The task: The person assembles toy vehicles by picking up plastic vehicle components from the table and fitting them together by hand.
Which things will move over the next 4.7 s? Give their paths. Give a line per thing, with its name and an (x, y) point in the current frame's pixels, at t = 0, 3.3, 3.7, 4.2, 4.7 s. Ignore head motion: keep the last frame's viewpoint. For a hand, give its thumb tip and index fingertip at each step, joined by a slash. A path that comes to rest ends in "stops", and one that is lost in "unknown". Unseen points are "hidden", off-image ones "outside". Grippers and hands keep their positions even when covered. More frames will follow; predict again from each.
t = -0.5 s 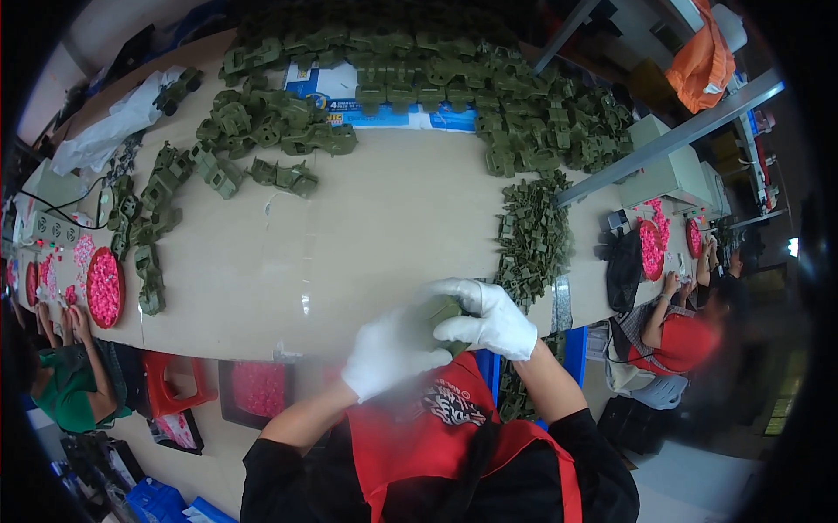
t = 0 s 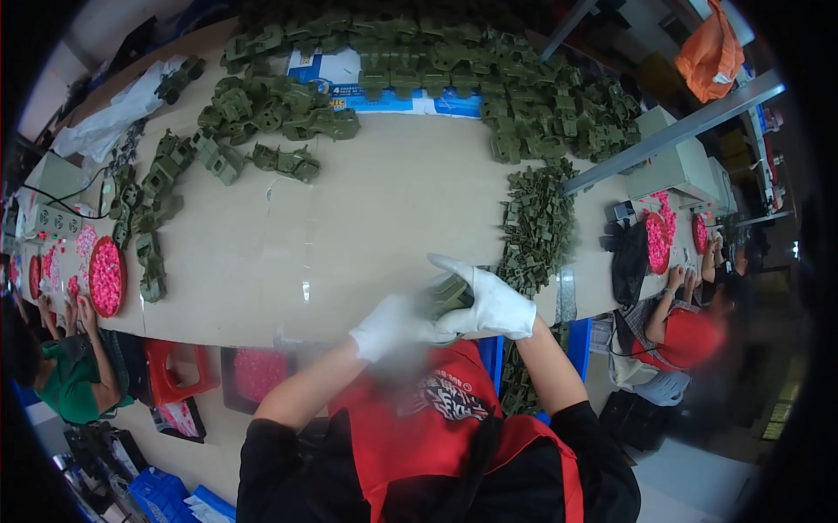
green toy vehicle body: (429, 311) (430, 279) (417, 284) (488, 226) (536, 249)
left hand: (450, 337)/(442, 303) (424, 282)/(413, 238) (422, 312)/(419, 256) (486, 300)/(471, 236) (498, 294)/(501, 249)
right hand: (441, 322)/(433, 265) (416, 276)/(408, 238) (408, 327)/(423, 274) (481, 233)/(485, 205) (551, 277)/(551, 216)

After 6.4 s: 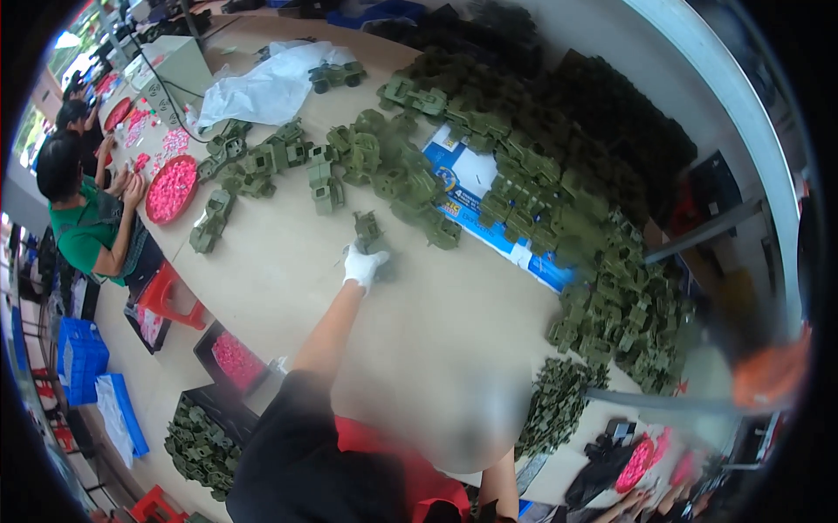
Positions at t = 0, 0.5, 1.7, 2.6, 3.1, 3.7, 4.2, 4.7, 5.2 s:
narrow green toy vehicle part: (369, 238) (427, 375) (410, 350) (442, 366) stops
green toy vehicle body: (211, 221) (211, 221) (283, 272) (411, 392) (382, 393) (412, 422) (423, 426) (419, 419) (414, 420)
left hand: (386, 254)/(368, 239) (401, 304)/(393, 284) (279, 293)/(273, 289) (407, 425)/(406, 373) (355, 409)/(390, 376) (416, 405)/(438, 382) (425, 436)/(438, 406) (418, 436)/(429, 413) (413, 427)/(427, 403)
right hand: (481, 378)/(481, 369) (421, 385)/(420, 381) (403, 362)/(426, 347) (401, 427)/(412, 409) (435, 410)/(451, 399) (511, 392)/(523, 388) (443, 427)/(456, 428) (437, 422)/(441, 423) (489, 388)/(498, 386)

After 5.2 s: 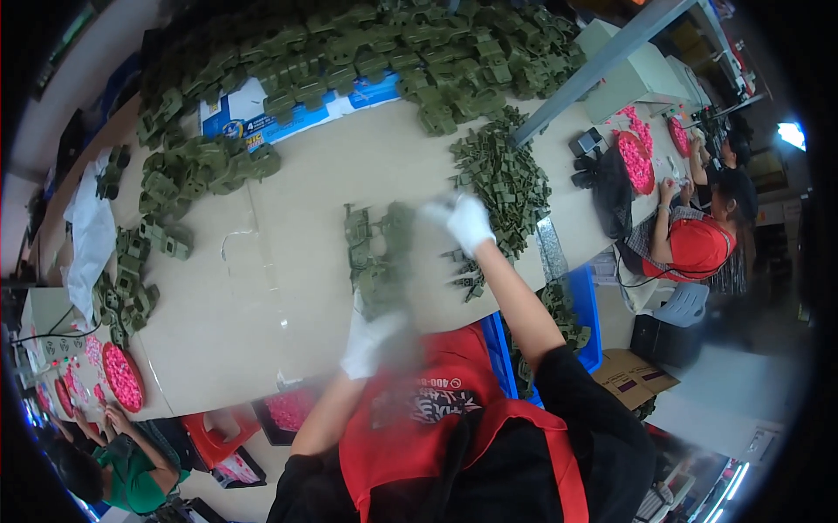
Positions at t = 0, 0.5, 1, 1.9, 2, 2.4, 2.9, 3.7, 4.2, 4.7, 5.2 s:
green toy vehicle body: (386, 307) (339, 300) (334, 315) (325, 299) (313, 304) (316, 298) (328, 303) (353, 282) (390, 332) (410, 348) (402, 323)
green toy vehicle cover panel: (398, 235) (398, 235) (398, 235) (398, 235) (396, 241) (405, 239) (340, 297) hidden hidden hidden hidden
left hand: (395, 314)/(386, 283) (357, 311)/(351, 290) (359, 328)/(345, 305) (343, 313)/(342, 290) (329, 306)/(326, 284) (308, 303)/(315, 282) (320, 333)/(333, 276) (326, 316)/(329, 302) (411, 365)/(379, 318) (422, 373)/(390, 334) (414, 343)/(402, 314)
right hand: (427, 219)/(436, 211) (412, 307)/(408, 291) (388, 335)/(385, 326) (376, 319)/(378, 309) (403, 255)/(414, 240) (408, 227)/(407, 214) (355, 298)/(344, 279) (387, 303)/(381, 247) (398, 351)/(384, 297) (412, 365)/(395, 328) (415, 337)/(401, 291)

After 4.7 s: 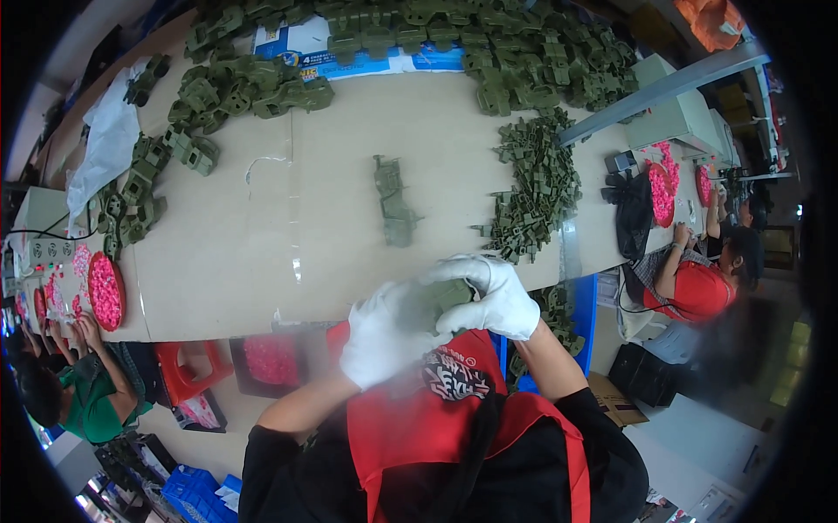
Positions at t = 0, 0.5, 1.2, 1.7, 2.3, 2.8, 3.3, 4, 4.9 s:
green toy vehicle body: (439, 303) (429, 279) (426, 265) (430, 313) (411, 303) (454, 227) (569, 33) hidden hidden
green toy vehicle body: (191, 149) (191, 149) (191, 149) (191, 149) (191, 149) (191, 149) (191, 149) (183, 141) (379, 190)
left hand: (442, 333)/(418, 286) (439, 300)/(428, 271) (401, 285)/(382, 243) (411, 322)/(403, 281) (415, 326)/(403, 271) (411, 204)/(410, 179) (396, 181)/(388, 173) (222, 153)/(194, 153) (362, 244)/(354, 208)
right hand: (439, 320)/(430, 277) (441, 295)/(435, 246) (472, 263)/(471, 228) (418, 311)/(398, 278) (425, 350)/(418, 282) (476, 269)/(454, 212) (568, 37)/(586, 46) (507, 176)/(505, 175) (379, 206)/(380, 181)

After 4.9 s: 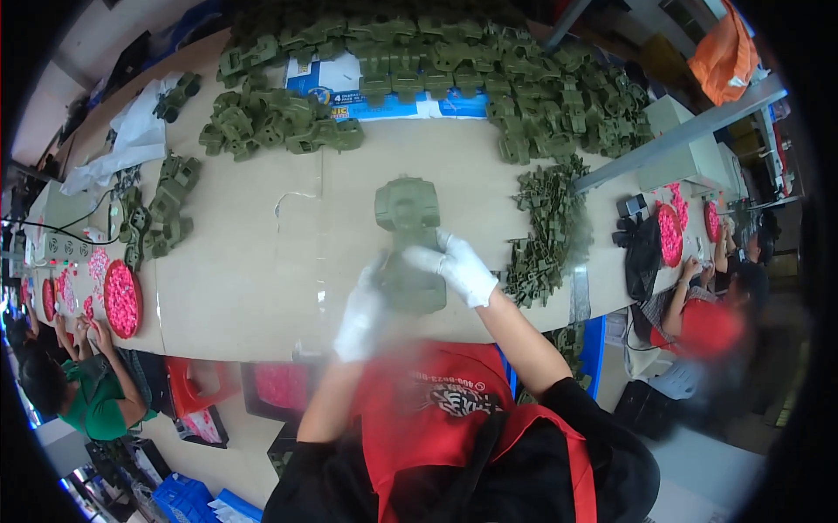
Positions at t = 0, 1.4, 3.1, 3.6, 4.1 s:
green toy vehicle body: (410, 245) (417, 255) (425, 294) (398, 294) (392, 304)
left hand: (392, 293)/(382, 256) (397, 282)/(416, 257) (410, 297)/(423, 277) (405, 301)/(405, 282) (407, 316)/(397, 291)
right hand: (408, 259)/(409, 234) (518, 210)/(525, 208) (518, 254)/(525, 250) (457, 339)/(449, 332) (435, 335)/(442, 330)

